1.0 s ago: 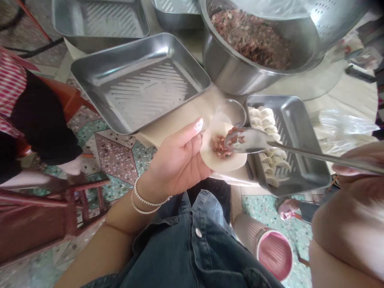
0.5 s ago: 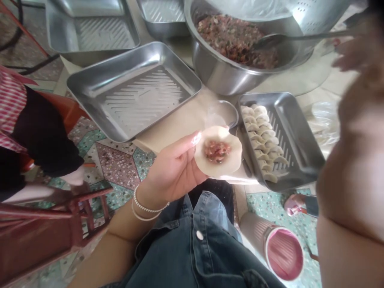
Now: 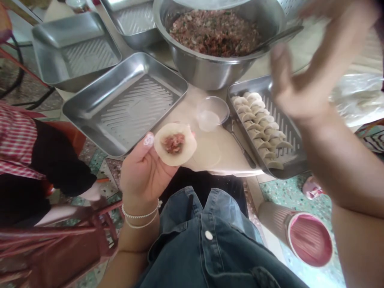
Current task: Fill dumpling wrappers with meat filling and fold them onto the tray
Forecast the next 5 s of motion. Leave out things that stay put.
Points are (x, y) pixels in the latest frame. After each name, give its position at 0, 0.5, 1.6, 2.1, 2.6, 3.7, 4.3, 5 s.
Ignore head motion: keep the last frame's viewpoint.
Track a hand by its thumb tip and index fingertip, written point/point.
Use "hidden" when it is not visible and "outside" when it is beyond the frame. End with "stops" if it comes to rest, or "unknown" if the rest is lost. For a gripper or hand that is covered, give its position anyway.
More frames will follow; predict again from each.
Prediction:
round dumpling wrapper: (175, 144) (190, 137) (190, 144) (202, 151) (195, 150) (211, 163) (216, 165) (219, 150)
left hand: (152, 134)/(174, 119) (169, 129)/(190, 117) (167, 132)/(190, 119) (179, 136)/(209, 130) (170, 132)/(203, 122) (185, 138)/(230, 140) (197, 148)/(241, 144) (193, 148)/(227, 127)
right hand: (283, 51)/(292, 20) (221, 156)/(220, 108) unknown

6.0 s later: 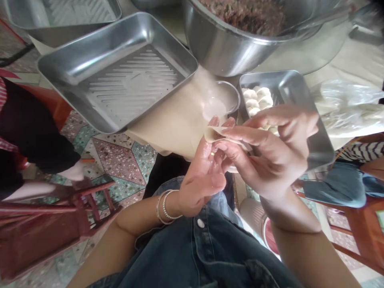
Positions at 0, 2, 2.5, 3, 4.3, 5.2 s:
round dumpling wrapper: (218, 136) (214, 147) (206, 140) (214, 143) (224, 164) (282, 147)
right hand: (219, 144)/(225, 126) (204, 212)/(223, 124) (199, 200)/(227, 127) (204, 180)/(236, 121) (243, 168)/(236, 162) (288, 152)/(293, 143)

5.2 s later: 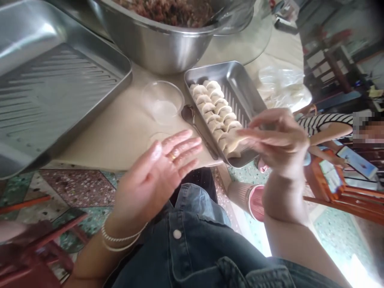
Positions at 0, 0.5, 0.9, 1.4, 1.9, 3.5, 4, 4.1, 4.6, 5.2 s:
long metal spoon: (225, 11) (225, 11) (225, 11) (225, 11) (225, 11) (225, 11) outside outside outside (199, 1)
round dumpling wrapper: (232, 141) (238, 138) (238, 138) (244, 145) stops
round dumpling wrapper: (158, 139) (158, 139) (158, 139) (158, 139) (154, 150) (130, 146) (108, 135) (113, 133) (106, 126) (109, 127)
left hand: (158, 139)/(190, 133) (106, 134)/(126, 128) (147, 142)/(148, 129) (159, 148)/(159, 140) unknown
right hand: (239, 144)/(237, 137) (245, 143)/(240, 139) (244, 141)/(241, 141) (181, 156)/(169, 145) (176, 154)/(166, 150) (225, 38)/outside outside outside outside outside

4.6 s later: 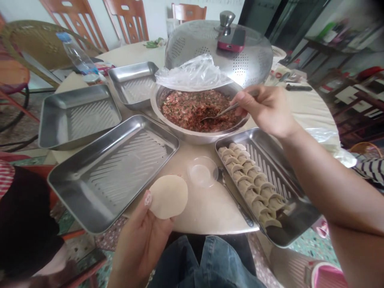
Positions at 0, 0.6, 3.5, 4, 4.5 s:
long metal spoon: (230, 109) (231, 118) hidden hidden hidden
round dumpling wrapper: (168, 196) (170, 197) (203, 213) (201, 208) (196, 218)
left hand: (154, 189)/(165, 177) (155, 190)/(166, 177) (184, 197)/(210, 187) (180, 194)/(203, 181) (179, 203)/(202, 196)

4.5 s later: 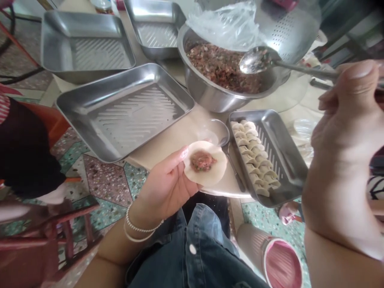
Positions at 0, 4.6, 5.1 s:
long metal spoon: hidden (248, 146) (272, 74)
round dumpling wrapper: (205, 163) (195, 156) (203, 165)
left hand: (190, 148)/(215, 145) (178, 143)/(201, 129) (183, 149)/(210, 143)

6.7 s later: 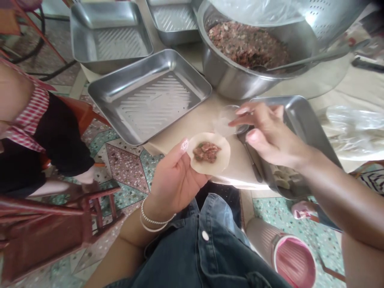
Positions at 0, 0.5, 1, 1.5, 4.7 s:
round dumpling wrapper: (208, 154) (214, 154) (204, 152) (217, 159) (245, 161)
left hand: (189, 138)/(217, 133) (194, 138)/(224, 132) (182, 135)/(215, 131) (192, 138)/(229, 130) (220, 152)/(248, 142)
right hand: (240, 141)/(229, 122) (252, 188)/(235, 141) (236, 139)/(227, 123) (234, 199)/(218, 141) unknown

